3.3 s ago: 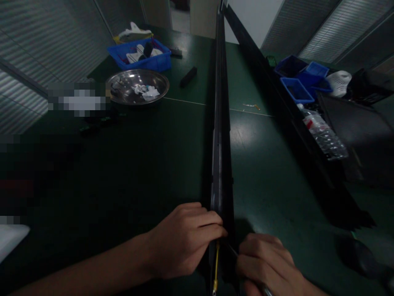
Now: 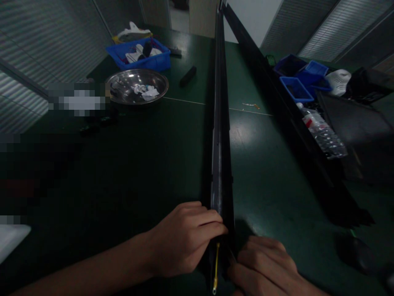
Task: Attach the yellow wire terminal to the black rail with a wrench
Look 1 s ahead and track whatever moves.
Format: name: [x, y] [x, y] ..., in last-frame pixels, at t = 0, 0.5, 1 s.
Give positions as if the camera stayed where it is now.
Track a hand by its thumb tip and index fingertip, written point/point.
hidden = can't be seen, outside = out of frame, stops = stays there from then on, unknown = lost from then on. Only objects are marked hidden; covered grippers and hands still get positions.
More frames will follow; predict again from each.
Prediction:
right hand: outside/[229, 274] [240, 288]/[233, 270] [240, 279]/[231, 271]

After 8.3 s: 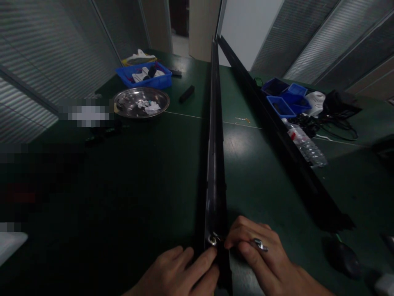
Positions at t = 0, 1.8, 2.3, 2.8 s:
silver combination wrench: [240, 243] hidden [241, 256] [239, 264]

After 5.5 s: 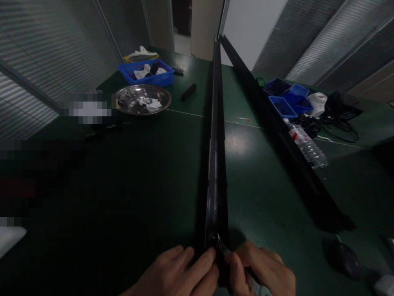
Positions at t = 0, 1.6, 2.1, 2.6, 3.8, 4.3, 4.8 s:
silver combination wrench: [239, 267] [243, 259] [241, 258] [241, 254] [241, 264] [242, 259] [246, 261]
right hand: [235, 253]/[235, 273] [241, 274]/[234, 262] [238, 270]/[231, 261] [242, 262]/[230, 261] [237, 281]/[231, 265] [242, 269]/[231, 263] [243, 272]/[239, 264]

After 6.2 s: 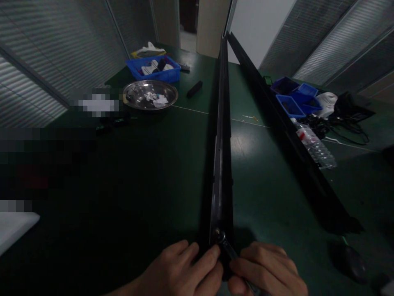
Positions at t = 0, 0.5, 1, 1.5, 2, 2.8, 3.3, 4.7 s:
silver combination wrench: [238, 265] [248, 257] [247, 263] [242, 266] [245, 265] [252, 260] [252, 265] [248, 266]
left hand: [212, 271]/[219, 267] [213, 267]/[220, 263] [213, 270]/[219, 265] [213, 269]/[221, 264] [214, 271]/[220, 264] [214, 270]/[220, 265] [214, 272]/[220, 265] [218, 281]/[221, 265]
right hand: [235, 282]/[233, 272] [250, 266]/[235, 259] [244, 276]/[238, 263] [240, 282]/[236, 271] [240, 284]/[234, 266] [253, 268]/[238, 255] [246, 282]/[248, 270] [242, 287]/[239, 267]

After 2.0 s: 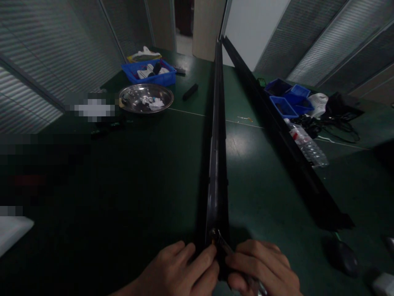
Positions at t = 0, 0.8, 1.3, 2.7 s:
silver combination wrench: [238, 262] [246, 257] [245, 262] [242, 263]
left hand: [209, 270]/[216, 263] [209, 269]/[216, 264] [210, 271]/[216, 264] [214, 280]/[217, 265]
right hand: [233, 280]/[229, 264] [245, 265]/[233, 253] [239, 279]/[241, 267] [235, 283]/[233, 265]

